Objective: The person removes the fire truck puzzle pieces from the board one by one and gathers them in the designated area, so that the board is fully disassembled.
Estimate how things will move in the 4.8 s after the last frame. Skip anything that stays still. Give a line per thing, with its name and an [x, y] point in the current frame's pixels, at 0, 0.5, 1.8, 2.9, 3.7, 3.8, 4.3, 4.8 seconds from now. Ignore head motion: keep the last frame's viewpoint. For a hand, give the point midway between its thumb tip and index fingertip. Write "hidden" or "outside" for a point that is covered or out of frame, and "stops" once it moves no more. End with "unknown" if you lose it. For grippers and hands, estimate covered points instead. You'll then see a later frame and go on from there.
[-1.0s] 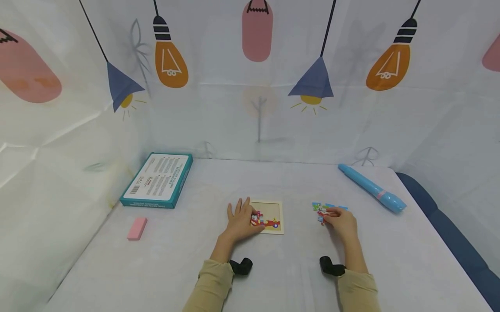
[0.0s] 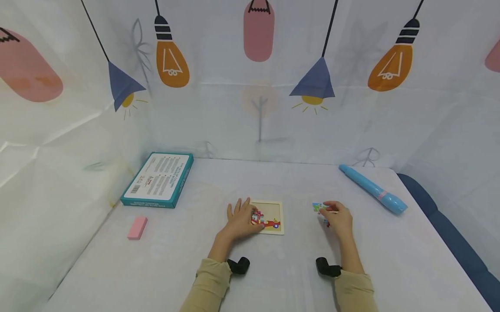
white and pink puzzle piece: [258, 216] [258, 216] [256, 215] [258, 213] [285, 207] [289, 209] [306, 212] [314, 215]
left hand: [260, 222] [253, 215] unknown
right hand: [326, 209] [289, 208] [257, 218] [261, 212] [290, 207] [294, 208] [312, 211] [321, 216]

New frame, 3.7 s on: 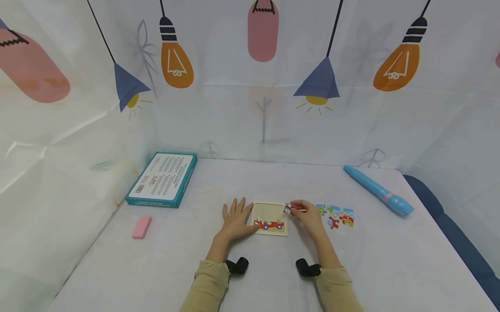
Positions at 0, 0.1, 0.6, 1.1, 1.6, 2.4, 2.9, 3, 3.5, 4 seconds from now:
white and pink puzzle piece: [288, 208] [293, 210] [309, 213] [318, 217] [323, 219] stops
red truck end puzzle piece with wheel: [279, 226] [279, 226] [279, 226] [279, 226] [279, 226] [279, 226] [279, 226] [279, 226] [279, 225] [295, 219]
right hand: [293, 208] [298, 209] [316, 212] [325, 217] [331, 220] [314, 216] [283, 228] [280, 229] [279, 228] [298, 219]

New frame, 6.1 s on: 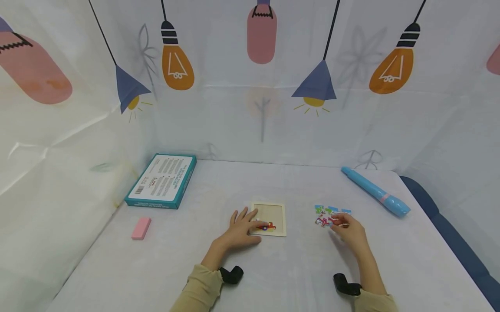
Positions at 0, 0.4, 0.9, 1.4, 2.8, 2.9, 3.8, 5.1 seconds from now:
red truck middle puzzle piece with wheel: [268, 228] [268, 228] [268, 228] [267, 227] [306, 221] [311, 223] [329, 233] [331, 234]
left hand: [264, 234] [261, 226] [257, 221] [257, 221] [258, 222] [258, 222] [258, 223] [255, 219]
right hand: [335, 224] [311, 222] [281, 224] [270, 232] [314, 225] [318, 227] [338, 235] [296, 217]

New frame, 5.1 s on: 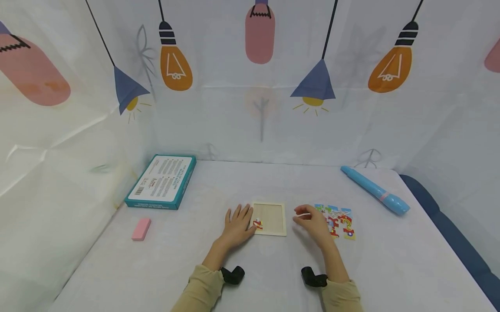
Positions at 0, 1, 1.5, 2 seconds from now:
red and yellow corner puzzle piece: [258, 225] [257, 225] [258, 225] [283, 222]
right hand: [296, 216] [259, 227] [259, 223] [283, 218]

